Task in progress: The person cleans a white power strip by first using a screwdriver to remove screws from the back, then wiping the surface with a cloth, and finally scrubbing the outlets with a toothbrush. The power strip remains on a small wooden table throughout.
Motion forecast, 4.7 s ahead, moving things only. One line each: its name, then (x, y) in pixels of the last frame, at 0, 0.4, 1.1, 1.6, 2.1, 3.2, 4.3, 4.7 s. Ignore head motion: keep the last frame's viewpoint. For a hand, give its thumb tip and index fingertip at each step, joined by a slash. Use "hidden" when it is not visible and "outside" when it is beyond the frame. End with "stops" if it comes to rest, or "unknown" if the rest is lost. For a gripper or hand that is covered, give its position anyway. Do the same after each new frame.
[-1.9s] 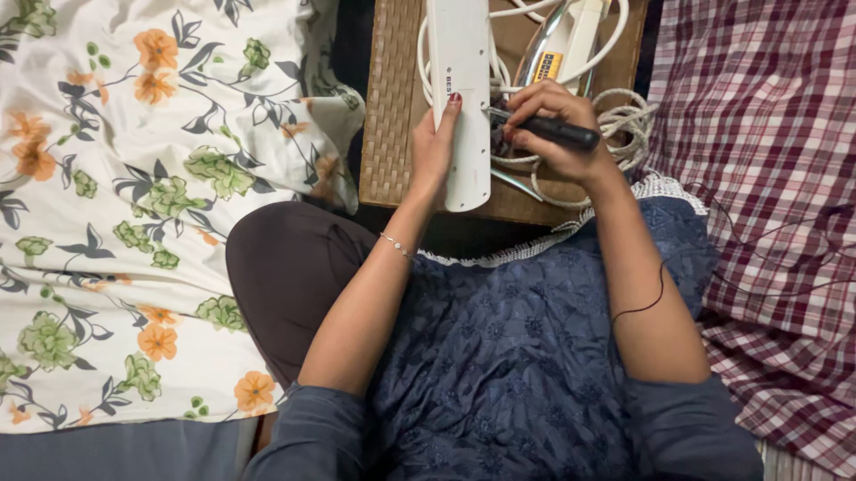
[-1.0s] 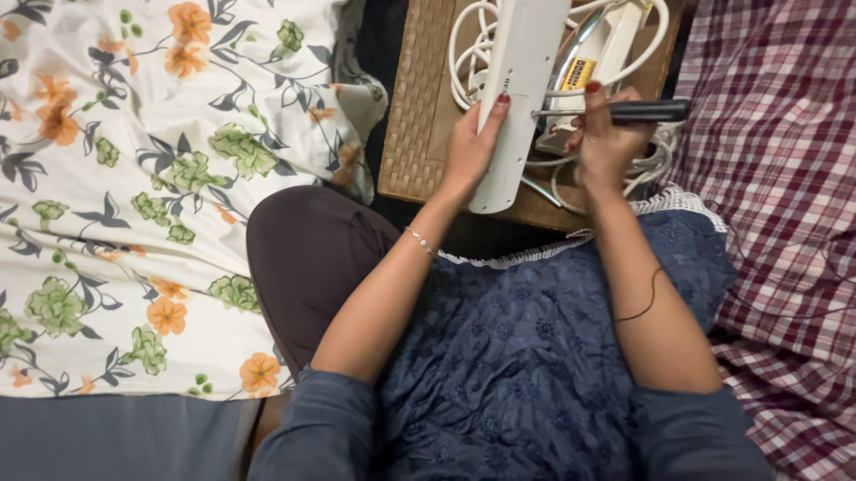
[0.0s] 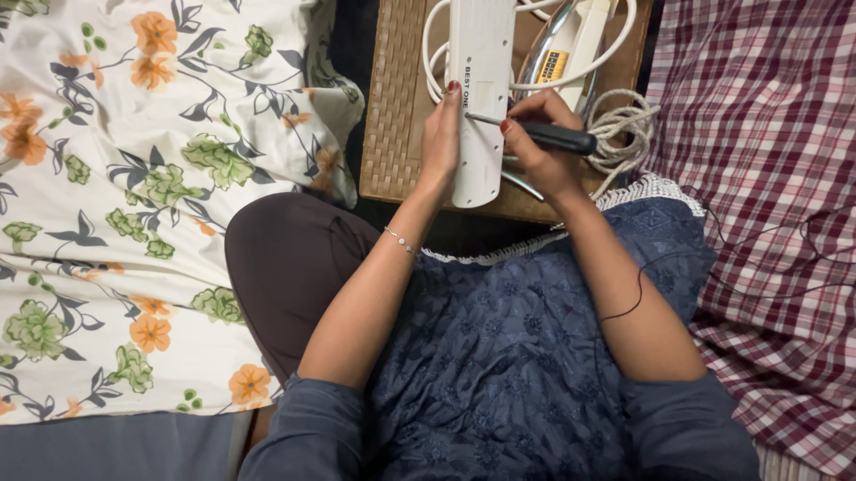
white power strip: (481, 80) (485, 82) (480, 79) (478, 79) (463, 77) (478, 75) stops
black-handled screwdriver: (534, 130) (538, 129) (538, 123) (534, 120) (509, 140) (530, 131) (535, 113) (526, 133)
left hand: (451, 89)/(478, 101) (455, 95)/(475, 100) (468, 107)/(475, 97) (454, 96)/(471, 98) (442, 94)/(456, 93) (455, 95)/(464, 96) (454, 93)/(466, 100) (455, 93)/(464, 92)
right hand: (503, 122)/(513, 117) (504, 115)/(519, 125) (507, 111)/(526, 136) (499, 113)/(524, 129) (481, 146)/(495, 129) (503, 141)/(502, 130) (507, 101)/(522, 128) (497, 143)/(504, 122)

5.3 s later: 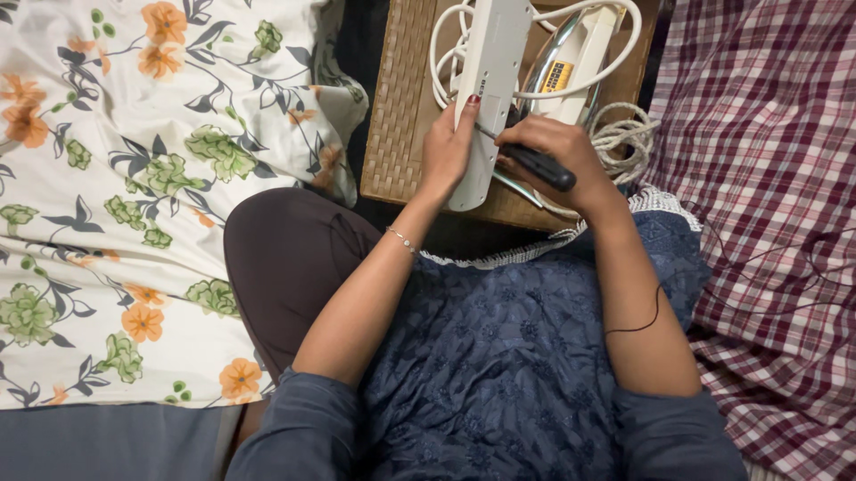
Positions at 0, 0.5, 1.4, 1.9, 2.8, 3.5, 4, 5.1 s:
black-handled screwdriver: (526, 155) (522, 153) (539, 143) (543, 149) (579, 130) (564, 136) (557, 149) (545, 132)
right hand: (504, 163)/(500, 141) (491, 156)/(505, 143) (499, 140)/(510, 138) (502, 140)/(516, 141) (535, 112)/(548, 117) (517, 120)/(533, 145) (509, 145)/(521, 148) (499, 144)/(513, 147)

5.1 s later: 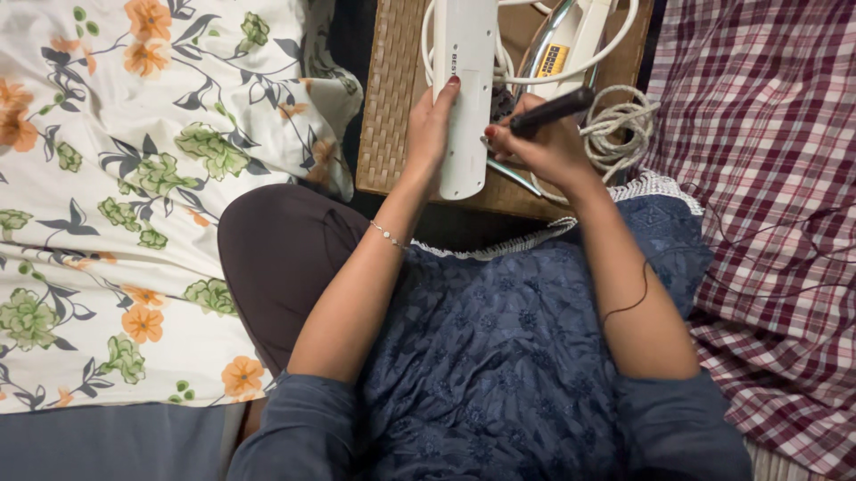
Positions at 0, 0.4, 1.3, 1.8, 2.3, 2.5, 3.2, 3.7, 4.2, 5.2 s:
black-handled screwdriver: (539, 116) (545, 100) (547, 126) (545, 127) (536, 109) (534, 98) (537, 83) (539, 97) (561, 94) (520, 139)
right hand: (491, 131)/(507, 134) (492, 111)/(498, 121) (488, 137)/(501, 135) (499, 139)/(497, 127) (487, 125)/(487, 124) (484, 119)/(489, 125) (487, 119)/(497, 85) (519, 109)/(528, 88) (561, 69)/(569, 87) (490, 138)/(510, 136)

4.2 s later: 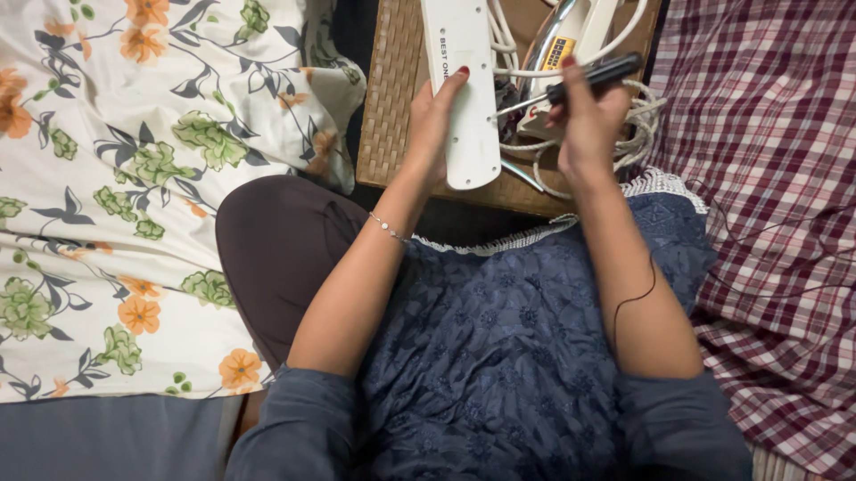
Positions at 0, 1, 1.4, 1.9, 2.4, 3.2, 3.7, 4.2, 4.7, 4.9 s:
white power strip: (460, 60) (476, 60) (479, 59) (480, 59) (503, 46) (486, 44) (495, 43) (495, 49) (514, 62) (515, 64)
black-handled screwdriver: (568, 88) (527, 133) (534, 122) (534, 130) (570, 106) (537, 129) (551, 115) (551, 125) (549, 146) (549, 149)
left hand: (461, 76)/(468, 73) (461, 69)/(476, 70) (464, 70)/(477, 77) (458, 71)/(478, 74) (475, 67)/(522, 84) (461, 72)/(485, 73) (474, 78)/(489, 83) (478, 79)/(490, 82) (495, 89)/(504, 91) (495, 89)/(504, 91)
right hand: (569, 62)/(576, 82) (497, 132)/(517, 129) (507, 104)/(529, 121) (499, 144)/(517, 134) (536, 109)/(545, 97) (500, 134)/(516, 122) (517, 99)/(534, 110) (508, 129)/(529, 123) (513, 162)/(525, 154) (510, 165)/(524, 161)

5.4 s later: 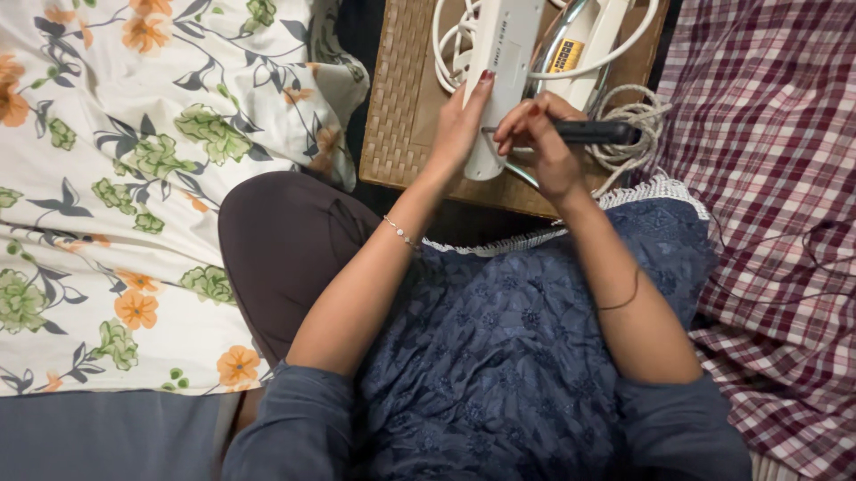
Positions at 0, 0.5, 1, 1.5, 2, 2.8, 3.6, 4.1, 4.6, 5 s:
black-handled screwdriver: (563, 131) (561, 127) (559, 141) (555, 147) (558, 137) (558, 131) (562, 144) (557, 143) (563, 130) (577, 127)
right hand: (534, 106)/(524, 127) (565, 95)/(539, 111) (517, 136)/(525, 144) (515, 148)/(525, 143) (525, 112)/(518, 139) (519, 115)/(520, 127) (522, 145)/(526, 139) (515, 146)/(520, 142) (529, 113)/(535, 121) (541, 108)/(548, 114)

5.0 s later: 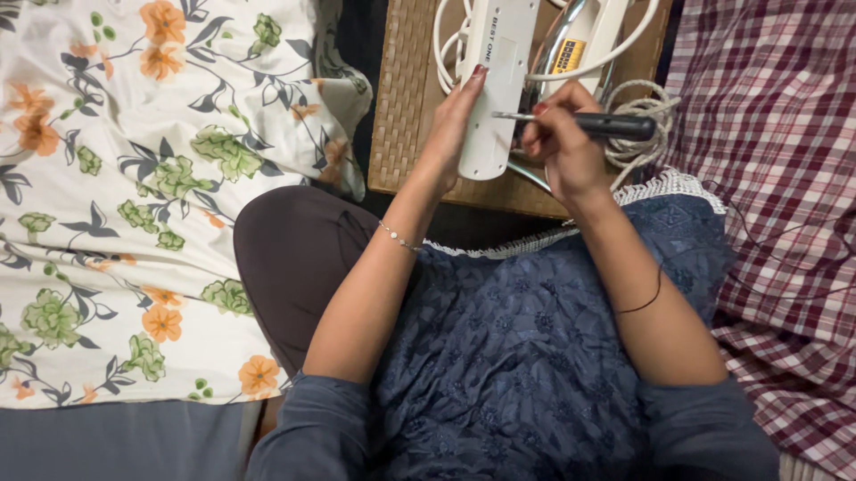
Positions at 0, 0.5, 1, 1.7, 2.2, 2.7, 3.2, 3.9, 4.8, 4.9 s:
white power strip: (500, 53) (500, 56) (514, 67) (495, 59) (485, 55) (494, 54) (504, 60) (505, 68) (493, 62) (495, 60)
black-handled screwdriver: (578, 123) (554, 146) (557, 154) (545, 155) (542, 147) (584, 127) (570, 135) (562, 140) (561, 142) (582, 134)
left hand: (477, 77)/(491, 80) (473, 74)/(497, 84) (490, 80)/(501, 88) (468, 78)/(485, 84) (462, 75)/(480, 88) (458, 65)/(510, 81) (466, 71)/(509, 80) (472, 82)/(497, 91) (465, 76)/(499, 85) (464, 73)/(505, 85)
right hand: (540, 106)/(547, 112) (510, 137)/(525, 134) (510, 148)/(513, 150) (520, 125)/(507, 140) (532, 121)/(514, 131) (547, 111)/(548, 107) (530, 122)/(544, 125) (521, 124)/(531, 137) (574, 110)/(544, 134) (564, 107)/(560, 119)

